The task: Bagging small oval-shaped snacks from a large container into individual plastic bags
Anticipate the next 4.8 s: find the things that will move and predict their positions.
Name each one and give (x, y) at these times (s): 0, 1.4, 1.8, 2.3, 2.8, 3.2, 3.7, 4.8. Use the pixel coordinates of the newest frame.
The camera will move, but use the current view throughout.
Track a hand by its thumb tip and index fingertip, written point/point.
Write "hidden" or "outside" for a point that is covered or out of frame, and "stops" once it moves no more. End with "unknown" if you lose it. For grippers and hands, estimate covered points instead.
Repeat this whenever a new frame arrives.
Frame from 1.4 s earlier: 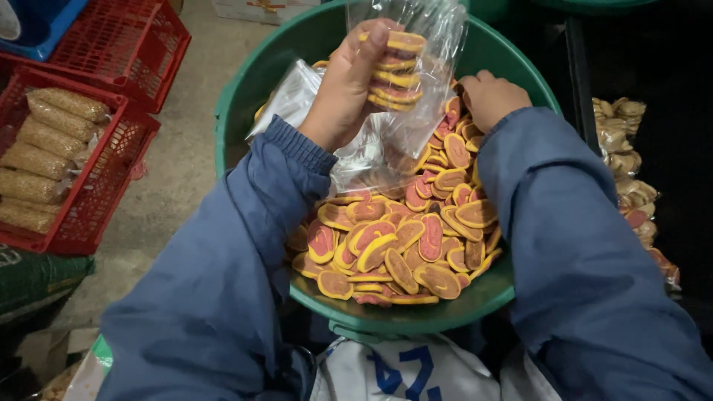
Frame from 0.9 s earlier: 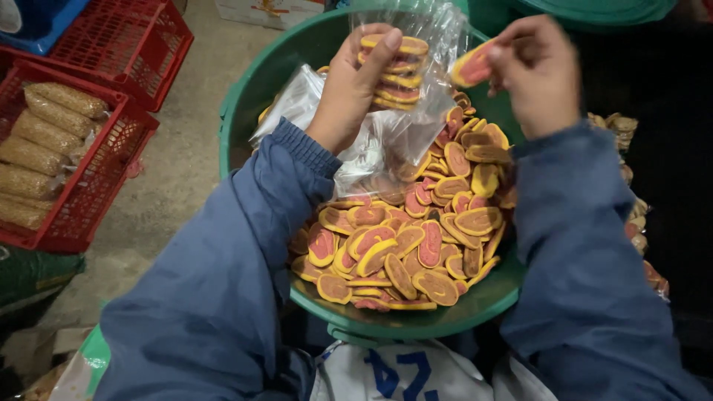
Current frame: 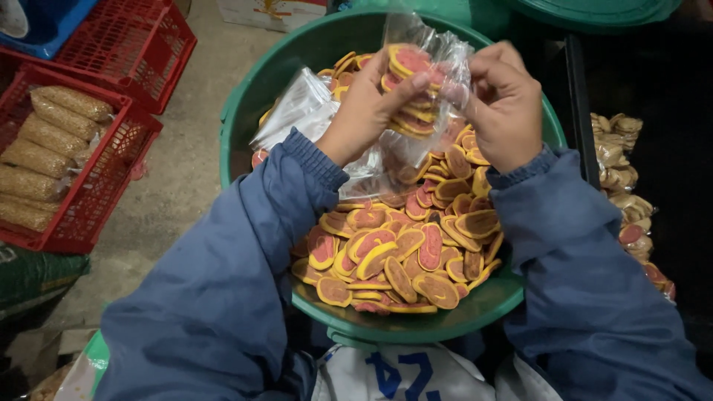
clear plastic bag with a stack of oval snacks: (417, 89) (440, 104) (438, 106) (434, 90) (433, 86) (434, 87) (422, 80) (409, 80)
pink oval snack with yellow rim: (421, 65) (435, 92) (427, 89) (427, 74) (425, 70) (428, 70) (414, 62) (402, 57)
left hand: (425, 77)/(422, 60) (439, 87)/(443, 78) (446, 96)/(432, 74) (432, 80)/(421, 58) (427, 75)/(418, 55) (426, 72)/(423, 59) (408, 57)/(408, 54) (403, 48)/(397, 51)
right hand: (444, 86)/(454, 72) (485, 83)/(468, 46) (442, 90)/(465, 59) (474, 91)/(470, 48) (451, 96)/(477, 45) (525, 58)/(521, 54) (462, 158)/(456, 140) (496, 60)/(488, 46)

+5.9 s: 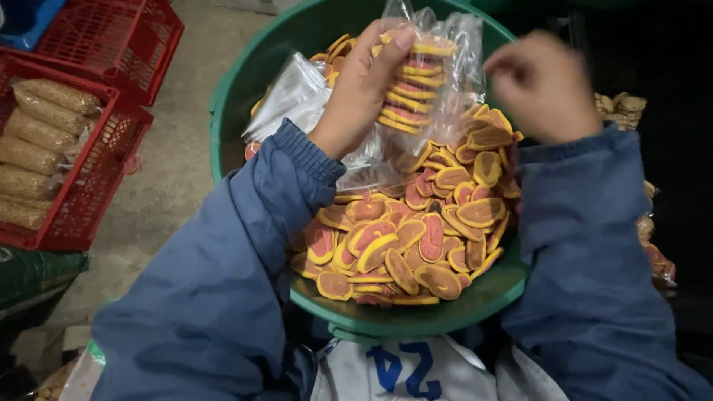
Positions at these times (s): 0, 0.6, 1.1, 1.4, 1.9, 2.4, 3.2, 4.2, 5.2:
clear plastic bag with a stack of oval snacks: (421, 80) (411, 71) (404, 74) (407, 76) (410, 89) (412, 101) (399, 53) (394, 69) (387, 59)
pink oval snack with yellow rim: (423, 46) (412, 35) (405, 36) (411, 38) hidden hidden hidden hidden hidden
pink oval snack with yellow rim: hidden hidden (490, 36) (494, 48) (449, 56) (459, 74) hidden hidden hidden
left hand: (405, 35)/(414, 38) (396, 29)/(406, 26) (393, 29)/(403, 30) (394, 30)/(402, 33) (406, 43)/(422, 48) (406, 47)/(439, 54) (335, 7)/(402, 26) (351, 1)/(399, 27) (338, 4)/(375, 34)
right hand: (492, 80)/(484, 75) (476, 89)/(475, 73) (516, 48)/(515, 22) (509, 57)/(509, 33) (475, 70)/(459, 41) (484, 96)/(452, 51) unknown

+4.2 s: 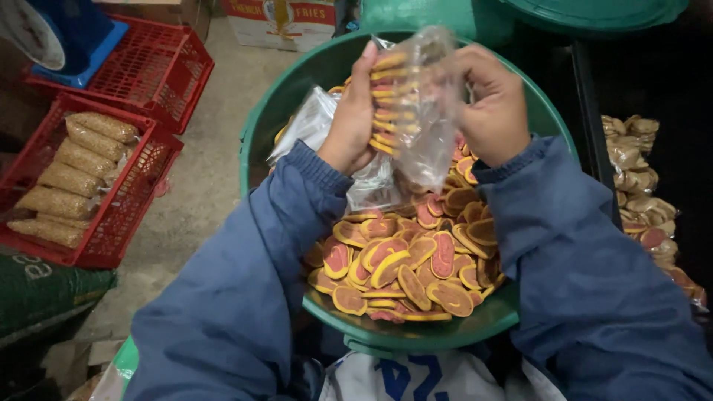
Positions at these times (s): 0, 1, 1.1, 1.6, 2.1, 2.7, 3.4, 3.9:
clear plastic bag with a stack of oval snacks: (408, 102) (402, 94) (401, 93) (397, 90) (403, 95) (404, 108) (417, 114) (417, 109)
pink oval snack with yellow rim: hidden hidden hidden (453, 139) (485, 65) (415, 101) hidden hidden
left hand: (371, 47)/(412, 67) (359, 50)/(391, 73) (359, 50)/(392, 72) (353, 49)/(387, 70) (360, 55)/(396, 79) (378, 66)/(410, 78) (397, 79)/(432, 86) (395, 73)/(412, 106)
right hand: (423, 86)/(435, 83) (469, 157)/(470, 151) (464, 167)/(471, 156) (459, 139)/(459, 132) (500, 64)/(505, 49) (424, 84)/(429, 75) (448, 33)/(442, 43) (482, 124)/(478, 116)

